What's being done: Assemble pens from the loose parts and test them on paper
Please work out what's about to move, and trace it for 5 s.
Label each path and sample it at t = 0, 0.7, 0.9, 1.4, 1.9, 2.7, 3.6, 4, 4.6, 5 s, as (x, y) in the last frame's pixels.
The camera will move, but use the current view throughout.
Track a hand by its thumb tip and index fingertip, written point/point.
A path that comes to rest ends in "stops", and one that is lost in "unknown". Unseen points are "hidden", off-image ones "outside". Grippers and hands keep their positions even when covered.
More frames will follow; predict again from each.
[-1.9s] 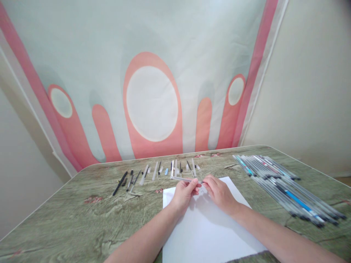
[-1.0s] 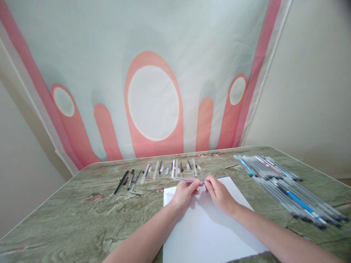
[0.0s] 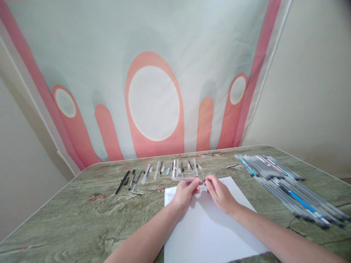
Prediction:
right hand: (208, 183)/(206, 183) (207, 184)/(204, 186) (207, 184)/(203, 184) (206, 185)/(202, 184) (207, 184)/(208, 194) (208, 182)/(208, 191) (208, 181)/(208, 192) (207, 182)/(207, 188) (207, 183)/(207, 188) (208, 181)/(207, 191)

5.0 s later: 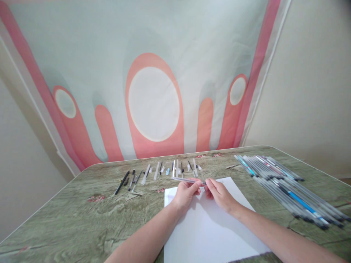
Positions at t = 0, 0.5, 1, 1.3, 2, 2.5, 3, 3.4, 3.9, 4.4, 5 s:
clear pen with black end plug: (190, 181) (189, 181) (189, 181) (190, 181) (190, 180) (189, 179) (202, 184) (220, 181) (230, 164) (240, 176) (241, 177)
left hand: (200, 182)/(202, 184) (201, 183)/(202, 183) (200, 182)/(202, 183) (200, 183)/(202, 183) (201, 183)/(201, 183) (197, 179)/(200, 183) (205, 185)/(205, 196) (218, 204)/(220, 213) (221, 217)/(227, 218) (221, 216)/(226, 215) (221, 215)/(224, 208)
right hand: (208, 181)/(207, 192) (207, 182)/(207, 189) (207, 183)/(207, 188) (208, 182)/(208, 191) (207, 183)/(207, 191) (209, 181)/(207, 190) (208, 184)/(203, 172) (212, 177)/(206, 169) (223, 164)/(223, 166) (229, 180)/(231, 183) (229, 180)/(232, 184)

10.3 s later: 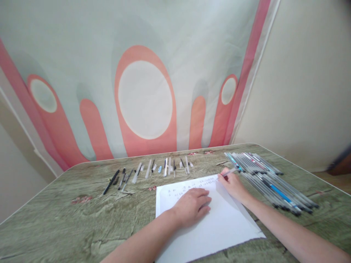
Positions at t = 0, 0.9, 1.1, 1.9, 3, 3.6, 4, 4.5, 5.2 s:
clear pen with black end plug: (230, 172) (231, 172) (230, 172) (227, 178) (198, 163) (205, 181) (207, 185) (207, 187) (210, 176)
small pen tip cone: hidden hidden hidden hidden (192, 163) (193, 181) (193, 183) (194, 185) (186, 175)
left hand: (210, 210)/(213, 202) (210, 210)/(213, 202) (210, 210)/(213, 203) (208, 207)/(212, 206) (205, 203)/(204, 205) (192, 184)/(195, 180) (193, 185)/(196, 184) (193, 187)/(195, 186) (185, 175)/(189, 181)
right hand: (220, 176)/(222, 179) (221, 175)/(222, 179) (221, 174)/(223, 178) (221, 175)/(216, 172) (195, 166)/(193, 162) (197, 180)/(196, 176) (197, 182)/(198, 179) (197, 185)/(199, 181) (207, 172)/(202, 174)

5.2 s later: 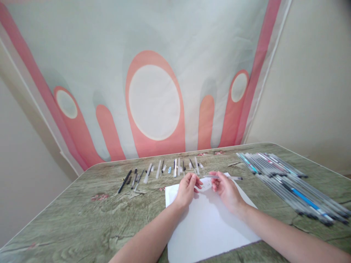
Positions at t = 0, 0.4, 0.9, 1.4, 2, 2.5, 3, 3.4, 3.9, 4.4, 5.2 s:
clear pen with black end plug: (222, 177) (220, 178) (219, 178) (219, 178) (219, 179) (219, 180) (217, 182) (219, 182) (224, 176) (206, 162) (213, 173)
small pen tip cone: (196, 176) (198, 177) (198, 179) (198, 179) (197, 179) (197, 178) (197, 178) (198, 179) (207, 170) hidden hidden
translucent pen cap: (201, 166) (201, 166) (201, 166) (201, 166) (201, 166) (201, 166) (201, 166) (201, 166) (201, 166) (201, 165) (205, 176)
left hand: (196, 175)/(199, 182) (196, 176)/(201, 186) (198, 179)/(202, 188) (199, 179)/(203, 189) (198, 178)/(202, 188) (197, 177)/(201, 186) (196, 176)/(199, 185) (197, 177)/(201, 187) (194, 175)/(199, 184) (194, 175)/(199, 183) (203, 185)/(198, 179)
right hand: (219, 173)/(213, 175) (216, 176)/(213, 177) (216, 176)/(213, 178) (216, 176)/(213, 178) (215, 177)/(211, 179) (214, 179)/(208, 176) (213, 179)/(206, 177) (213, 180)/(206, 178) (214, 173)/(208, 171) (203, 165)/(201, 160) (205, 173)/(204, 168)

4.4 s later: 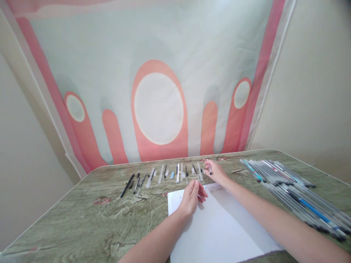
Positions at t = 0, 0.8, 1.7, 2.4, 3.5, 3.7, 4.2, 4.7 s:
clear pen with black end plug: (210, 167) (217, 180) (219, 192) (224, 181) (220, 187) (219, 185) (215, 186) (213, 187)
translucent pen cap: (204, 171) (208, 183) (204, 188) (199, 181) (206, 191) (205, 189) (202, 188) (201, 188)
left hand: (198, 180)/(202, 190) (207, 191)/(202, 185) (205, 190)/(207, 186) (200, 182)/(199, 181) (210, 191)/(210, 193) (209, 190)/(209, 193) (208, 188)/(207, 190) (207, 189)/(206, 192)
right hand: (206, 171)/(205, 166) (209, 180)/(208, 174) (208, 188)/(208, 184) (225, 174)/(220, 180) (216, 180)/(213, 188) (220, 176)/(216, 185) (222, 172)/(219, 182) (221, 175)/(218, 185)

